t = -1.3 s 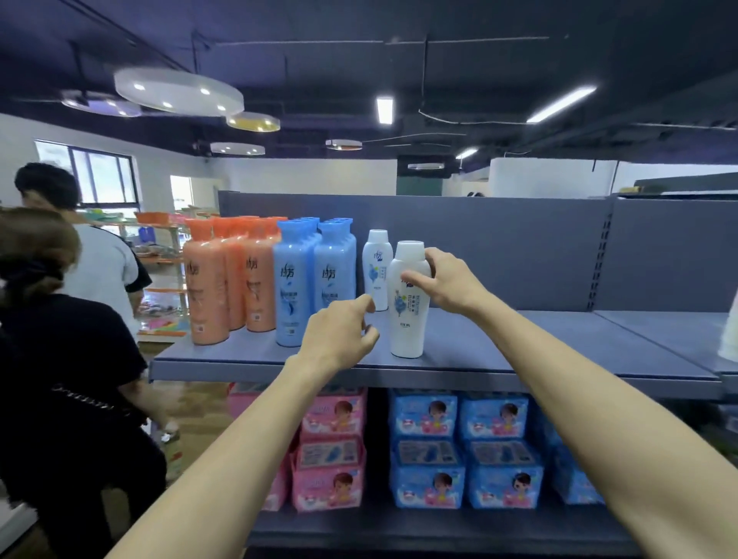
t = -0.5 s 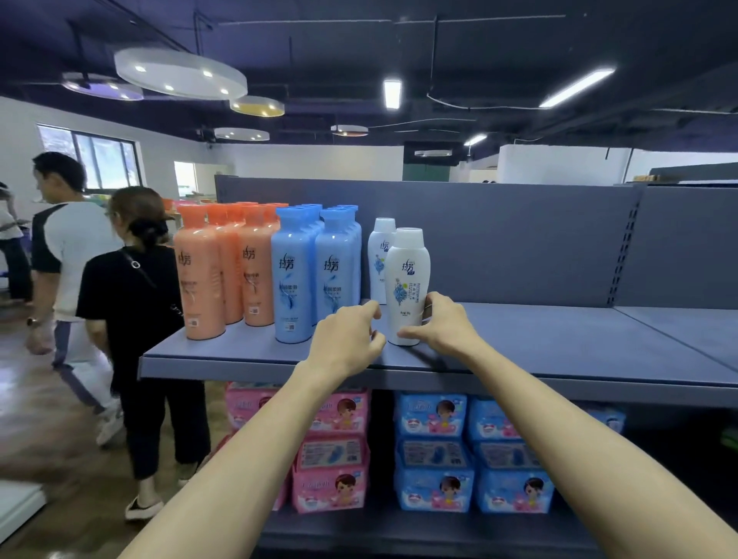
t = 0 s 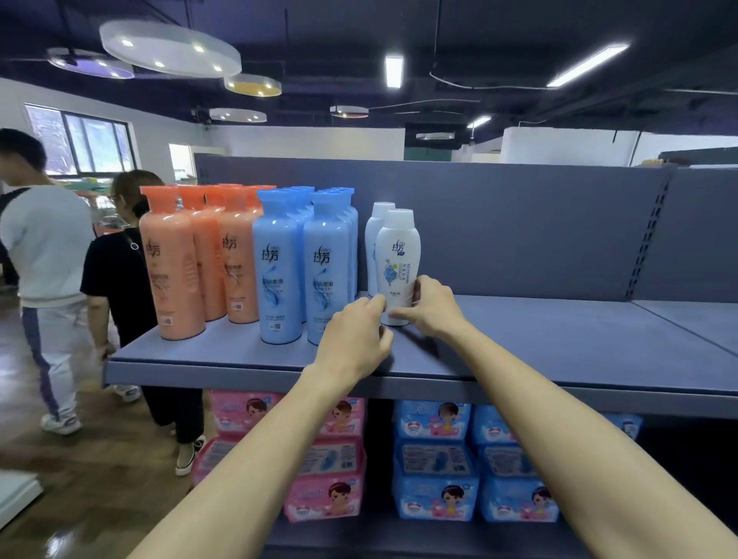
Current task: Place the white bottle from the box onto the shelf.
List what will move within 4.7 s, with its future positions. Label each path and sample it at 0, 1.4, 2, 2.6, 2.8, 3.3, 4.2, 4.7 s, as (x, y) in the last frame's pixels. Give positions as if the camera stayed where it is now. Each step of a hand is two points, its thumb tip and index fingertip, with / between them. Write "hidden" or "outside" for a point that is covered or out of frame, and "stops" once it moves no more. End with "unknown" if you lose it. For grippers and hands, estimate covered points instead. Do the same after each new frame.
white bottle with blue label: (398, 267) (383, 252) stops
left hand: (382, 324)/(379, 314) (389, 308)/(390, 299) (399, 324)/(393, 314) (405, 557)/(401, 523) outside outside outside outside
right hand: (390, 313)/(408, 296) (381, 295)/(396, 289) (410, 316)/(432, 300) (438, 542)/(443, 492) outside outside outside outside

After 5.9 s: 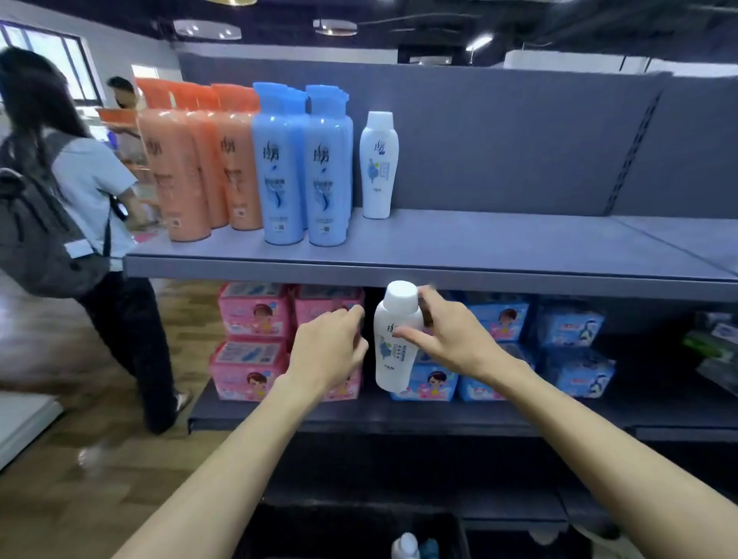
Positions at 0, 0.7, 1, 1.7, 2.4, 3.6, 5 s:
white bottle with blue label: (397, 337) (397, 188) (397, 175) (392, 185) (381, 172) (380, 166) (384, 171)
left hand: (362, 333)/(357, 320) (358, 194)/(356, 185) (352, 180)/(351, 170) (350, 189)/(348, 181) (364, 188)/(358, 181) (369, 187)/(361, 181) (398, 380)/(393, 367)
right hand: (394, 330)/(409, 306) (394, 159)/(408, 137) (396, 143)/(406, 124) (381, 228)/(398, 199) (375, 210)/(391, 189) (377, 212)/(392, 196) (424, 385)/(426, 356)

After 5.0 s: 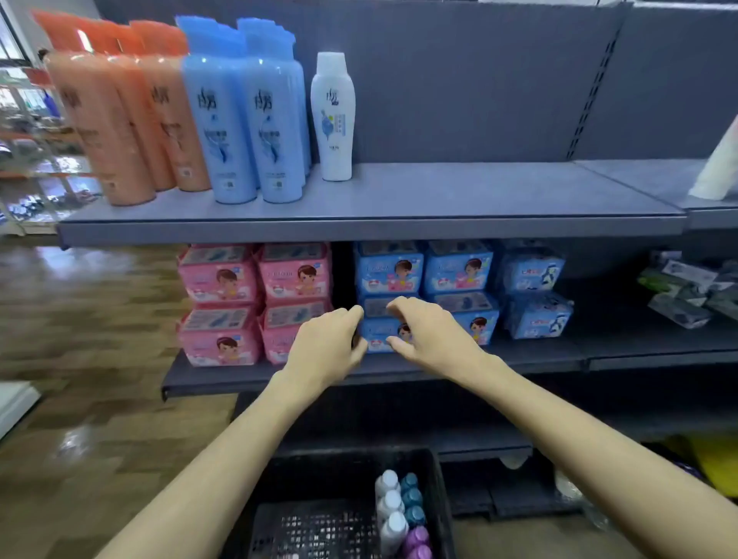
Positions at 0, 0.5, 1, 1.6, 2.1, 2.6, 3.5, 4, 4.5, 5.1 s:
white bottle with blue label: (393, 534) (393, 534) (393, 534) (393, 534) (390, 532) (391, 534) (375, 412) (370, 232) (352, 132) (347, 141)
left hand: (362, 333)/(357, 322) (365, 479)/(361, 469) outside outside outside outside/(373, 556) (354, 418)/(355, 402) (344, 231)/(343, 222) (326, 125)/(321, 116) (323, 168)/(320, 153)
right hand: (388, 337)/(390, 309) (408, 484)/(411, 461) outside outside/(400, 551) (389, 538)/(398, 518) (388, 543)/(395, 525) (369, 421)/(378, 391) (363, 218)/(375, 191) (340, 97)/(355, 82) (340, 181)/(355, 150)

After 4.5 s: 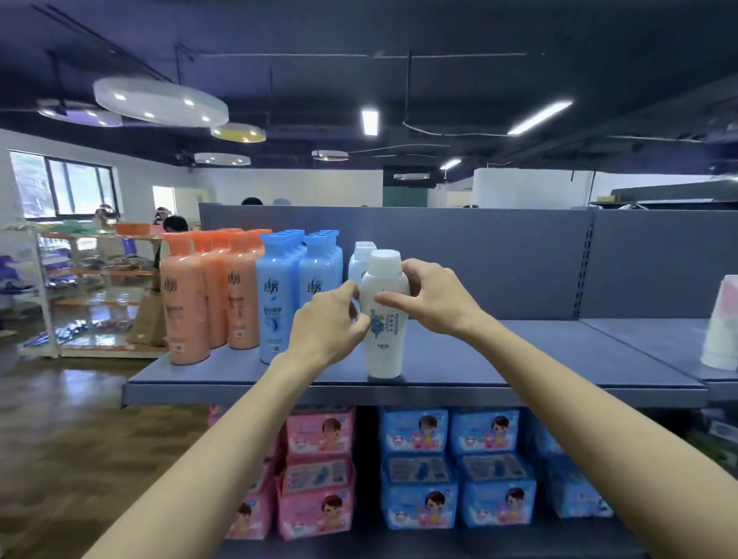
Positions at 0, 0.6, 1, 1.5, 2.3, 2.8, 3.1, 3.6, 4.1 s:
white bottle with blue label: (384, 315) (378, 315) (367, 304) (365, 299) (360, 293) stops
left hand: (364, 311)/(360, 303) (358, 340)/(356, 326) (345, 325)/(344, 312) (339, 323)/(339, 308) (349, 327)/(348, 312) (379, 454)/(376, 435) outside/(394, 541) outside outside
right hand: (377, 295)/(388, 280) (372, 351)/(385, 323) (364, 337)/(378, 314) (361, 329)/(376, 312) (367, 331)/(389, 314) (408, 458)/(418, 424) (425, 555)/(434, 515) outside outside

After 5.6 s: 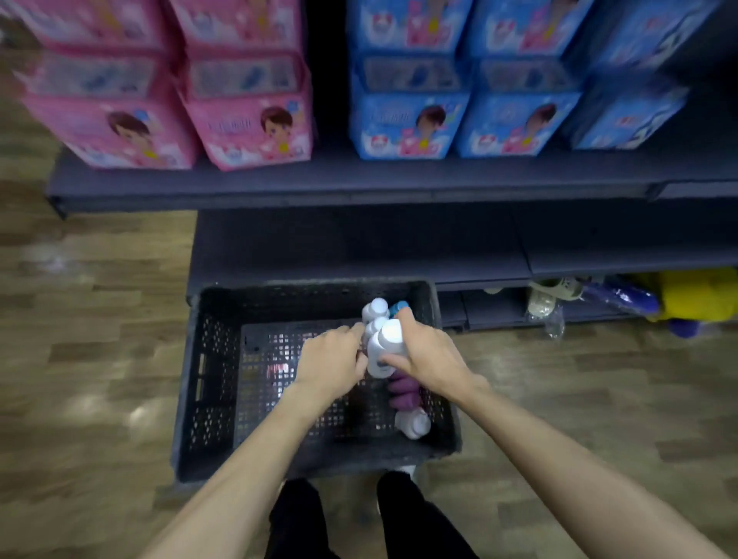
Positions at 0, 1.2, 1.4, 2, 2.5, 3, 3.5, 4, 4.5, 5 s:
white bottle with blue label: (385, 348) hidden hidden outside outside outside outside outside stops

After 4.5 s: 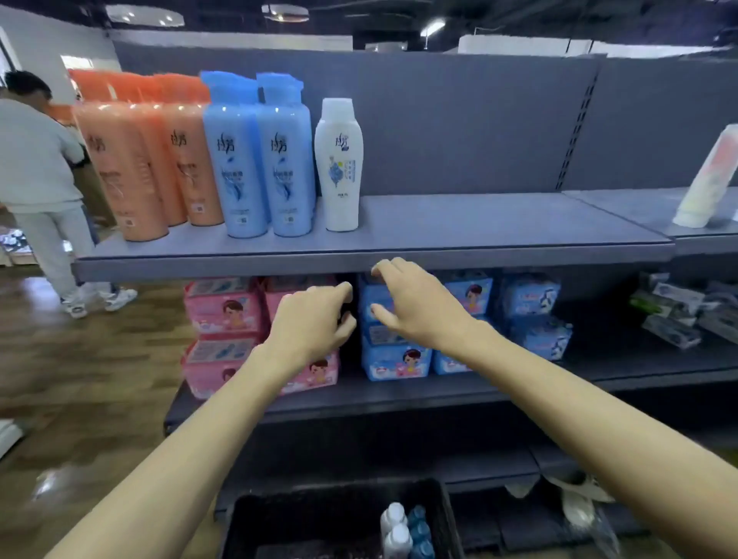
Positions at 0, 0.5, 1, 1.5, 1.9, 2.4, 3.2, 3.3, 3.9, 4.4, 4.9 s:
white bottle with blue label: hidden outside outside outside outside outside (390, 423) (391, 401) (410, 274) (418, 177) (412, 177)
left hand: (352, 311)/(343, 304) (373, 434)/(369, 423) outside outside outside outside (361, 417)/(357, 406) (357, 394)/(355, 382) (368, 272)/(366, 262) (367, 194)/(365, 184) (360, 189)/(355, 182)
right hand: (374, 305)/(379, 278) (396, 433)/(401, 405) outside outside outside outside (391, 427)/(395, 409) (392, 403)/(397, 385) (412, 269)/(415, 250) (421, 167)/(422, 150) (413, 161)/(418, 156)

